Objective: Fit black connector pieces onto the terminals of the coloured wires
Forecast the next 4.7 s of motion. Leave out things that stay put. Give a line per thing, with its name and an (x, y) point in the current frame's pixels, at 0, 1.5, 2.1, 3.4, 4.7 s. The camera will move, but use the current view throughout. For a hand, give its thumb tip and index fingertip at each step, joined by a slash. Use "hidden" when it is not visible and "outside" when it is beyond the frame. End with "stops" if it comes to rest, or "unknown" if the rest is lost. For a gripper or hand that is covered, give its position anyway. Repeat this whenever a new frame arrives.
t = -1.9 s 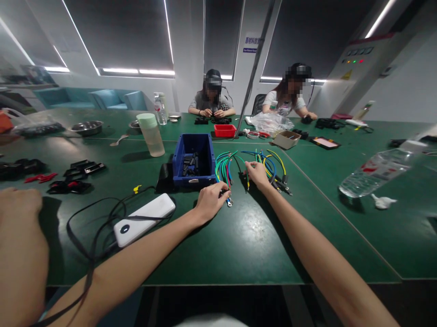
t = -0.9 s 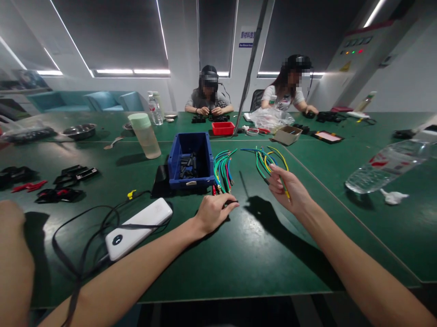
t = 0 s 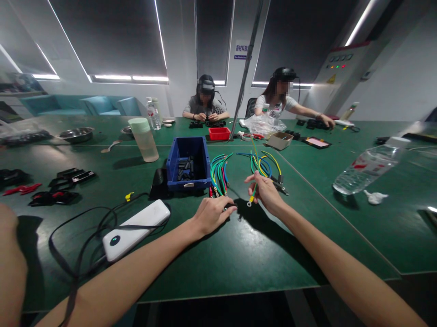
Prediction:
yellow-green wire with ring terminal: (257, 173) (263, 172) (257, 177) (266, 174) (265, 177)
black connector sleeve: (229, 205) (219, 194) (219, 193) (219, 195) (222, 196)
left hand: (235, 209)/(234, 206) (225, 195)/(227, 193) (224, 195)/(226, 193) (226, 196)/(227, 195) (226, 198)/(229, 195)
right hand: (255, 172)/(246, 183) (240, 187)/(246, 186) (236, 185)/(244, 186) (238, 187)/(244, 187) (235, 191)/(240, 190)

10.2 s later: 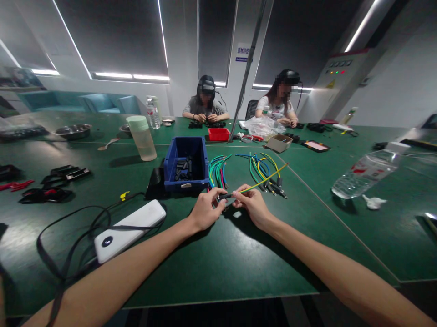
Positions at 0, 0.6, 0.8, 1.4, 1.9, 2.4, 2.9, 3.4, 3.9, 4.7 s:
yellow-green wire with ring terminal: (264, 181) (262, 181) (262, 181) (262, 180) (263, 182) (261, 180) (259, 178) (253, 174) (259, 167) (276, 158)
black connector sleeve: (227, 195) (226, 196) (226, 196) (226, 197) (227, 197) (227, 196) (227, 197) (232, 195) (239, 187) (258, 177)
left hand: (226, 201)/(228, 194) (226, 202)/(229, 195) (227, 202)/(228, 195) (227, 203)/(229, 196) (226, 202)/(229, 196) (225, 201)/(229, 197) (228, 204)/(230, 198) (226, 201)/(229, 198) (210, 189)/(212, 185) (212, 184)/(199, 184)
right hand: (234, 194)/(237, 195) (233, 194)/(235, 195) (233, 194)/(235, 195) (233, 195)/(235, 196) (232, 195)/(235, 196) (230, 197)/(233, 194) (231, 197)/(234, 188) (234, 192)/(238, 179) (242, 185)/(247, 169) (260, 173)/(261, 166)

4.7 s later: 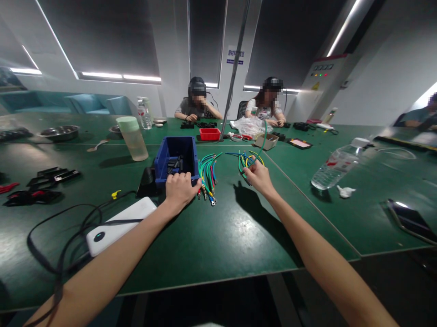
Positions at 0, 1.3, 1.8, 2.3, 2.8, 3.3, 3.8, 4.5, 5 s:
yellow-green wire with ring terminal: (259, 154) (251, 160) (247, 160) (247, 161) (246, 162) (245, 161) (241, 162) stops
left hand: (201, 180)/(190, 181) (200, 179)/(190, 179) (194, 179)/(191, 178) (194, 176)/(194, 173) (209, 190)/(211, 186) (215, 204)/(211, 198) (216, 203)/(209, 198) (217, 201)/(208, 196) (213, 197)/(208, 195)
right hand: (246, 169)/(247, 163) (250, 174)/(250, 171) (250, 176)/(249, 166) (249, 176)/(249, 166) (250, 176)/(250, 167) (248, 175)/(247, 167) (234, 177)/(234, 177) (214, 177)/(219, 179) (216, 179)/(220, 180)

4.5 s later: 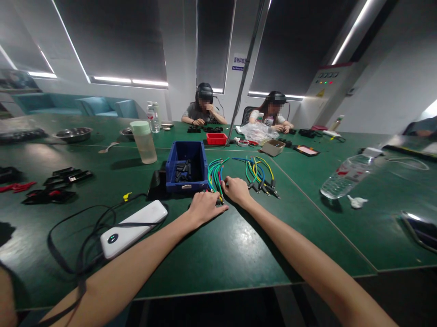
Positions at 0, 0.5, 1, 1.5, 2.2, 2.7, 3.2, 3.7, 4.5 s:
blue wire with ring terminal: (223, 174) (222, 174) (222, 175) (228, 176) (235, 188) (246, 180) (248, 183) stops
black connector sleeve: (220, 203) (218, 201) (218, 203) (218, 202) (218, 200) (219, 195) (217, 192) stops
left hand: (227, 207)/(217, 202) (223, 202)/(217, 200) (223, 204)/(218, 200) (222, 196)/(220, 200) (217, 199)/(222, 197) (221, 198)/(223, 193) (219, 196)/(218, 190) (219, 197)/(220, 194) (217, 193)/(219, 192)
right hand: (223, 183)/(227, 185) (225, 184)/(228, 185) (226, 185)/(229, 184) (229, 186)/(232, 185) (235, 190)/(239, 199) (238, 187)/(240, 189) (238, 185)/(239, 186) stops

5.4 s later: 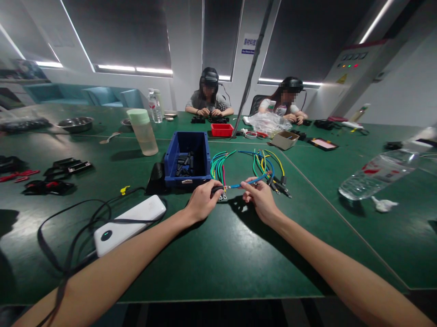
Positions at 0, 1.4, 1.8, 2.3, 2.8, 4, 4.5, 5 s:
black connector sleeve: (218, 189) (221, 190) (222, 190) (223, 191) (224, 191) stops
left hand: (222, 191)/(223, 188) (213, 199)/(227, 188) (214, 198)/(227, 188) (214, 198)/(228, 187) (215, 199)/(229, 187) (220, 199)/(231, 189) stops

